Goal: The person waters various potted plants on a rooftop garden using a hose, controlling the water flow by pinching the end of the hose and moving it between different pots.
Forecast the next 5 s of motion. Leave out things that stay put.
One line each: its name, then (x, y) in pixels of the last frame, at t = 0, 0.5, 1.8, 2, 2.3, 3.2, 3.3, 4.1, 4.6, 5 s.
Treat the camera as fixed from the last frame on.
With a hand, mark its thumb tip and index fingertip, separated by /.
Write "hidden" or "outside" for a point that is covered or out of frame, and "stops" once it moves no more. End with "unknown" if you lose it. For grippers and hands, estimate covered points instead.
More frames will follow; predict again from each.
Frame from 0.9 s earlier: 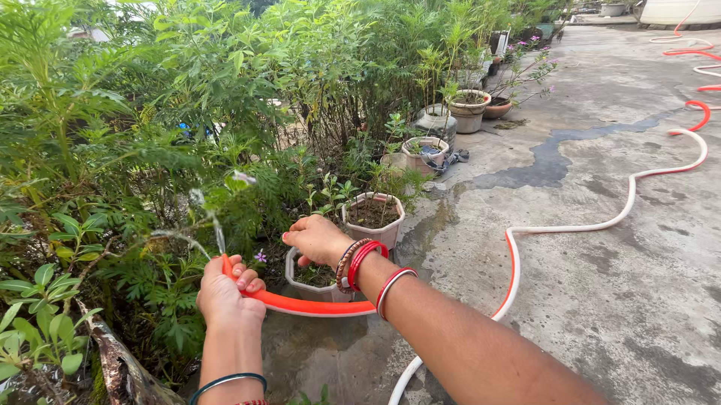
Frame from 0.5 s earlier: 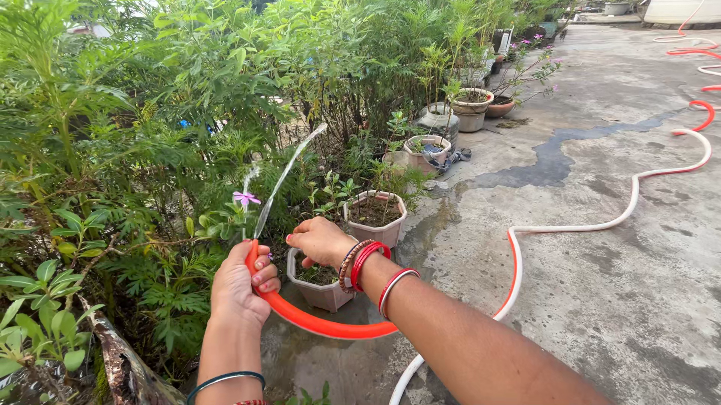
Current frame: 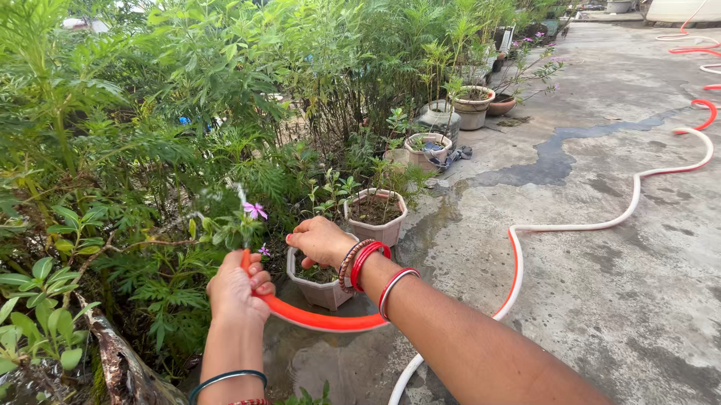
orange and white garden hose: (319, 322) (275, 290) (312, 316) (311, 326) (289, 289) (298, 300) (305, 303) (312, 322) (299, 301) (312, 321)
left hand: (242, 248)/(252, 258) (168, 252)/(181, 255) (234, 232)/(244, 241) (243, 234)/(254, 243) (198, 255)/(207, 257) (212, 253)/(222, 256) (224, 245)/(234, 251) (241, 240)/(252, 252) (213, 247)/(224, 253) (241, 243)/(250, 252)
right hand: (288, 238)/(293, 240) (288, 237)/(293, 238) (280, 238)/(283, 241) stops

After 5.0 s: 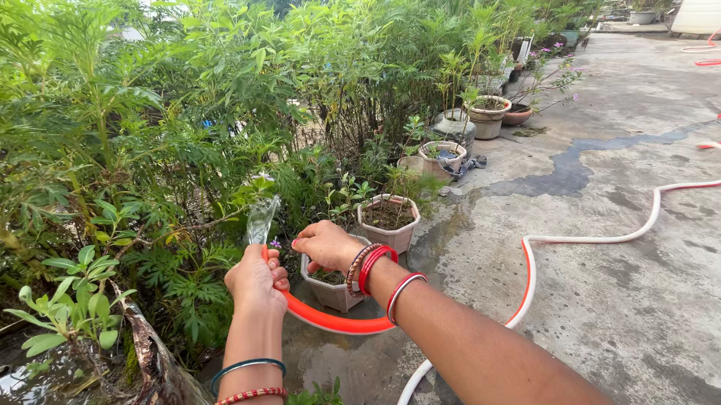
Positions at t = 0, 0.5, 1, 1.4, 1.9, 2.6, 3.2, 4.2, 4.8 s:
orange and white garden hose: (327, 322) (318, 308) (301, 289) (303, 300) (293, 283) (292, 248) (306, 242) (320, 249) (315, 232)
left hand: (260, 243)/(268, 252) (232, 239)/(245, 246) (215, 248)/(224, 252) (239, 249)/(247, 253) (233, 244)/(240, 245) (228, 200)/(243, 208) (248, 197)/(267, 207) (275, 226)/(289, 225) (281, 245)/(290, 243)
right hand: (294, 244)/(296, 246) (296, 242)/(298, 243) (293, 243)/(296, 243) (266, 248)/(268, 247) (261, 241)/(263, 257) (235, 201)/(241, 227) (257, 196)/(263, 212) (269, 179)/(262, 193) (249, 140)/(245, 152)

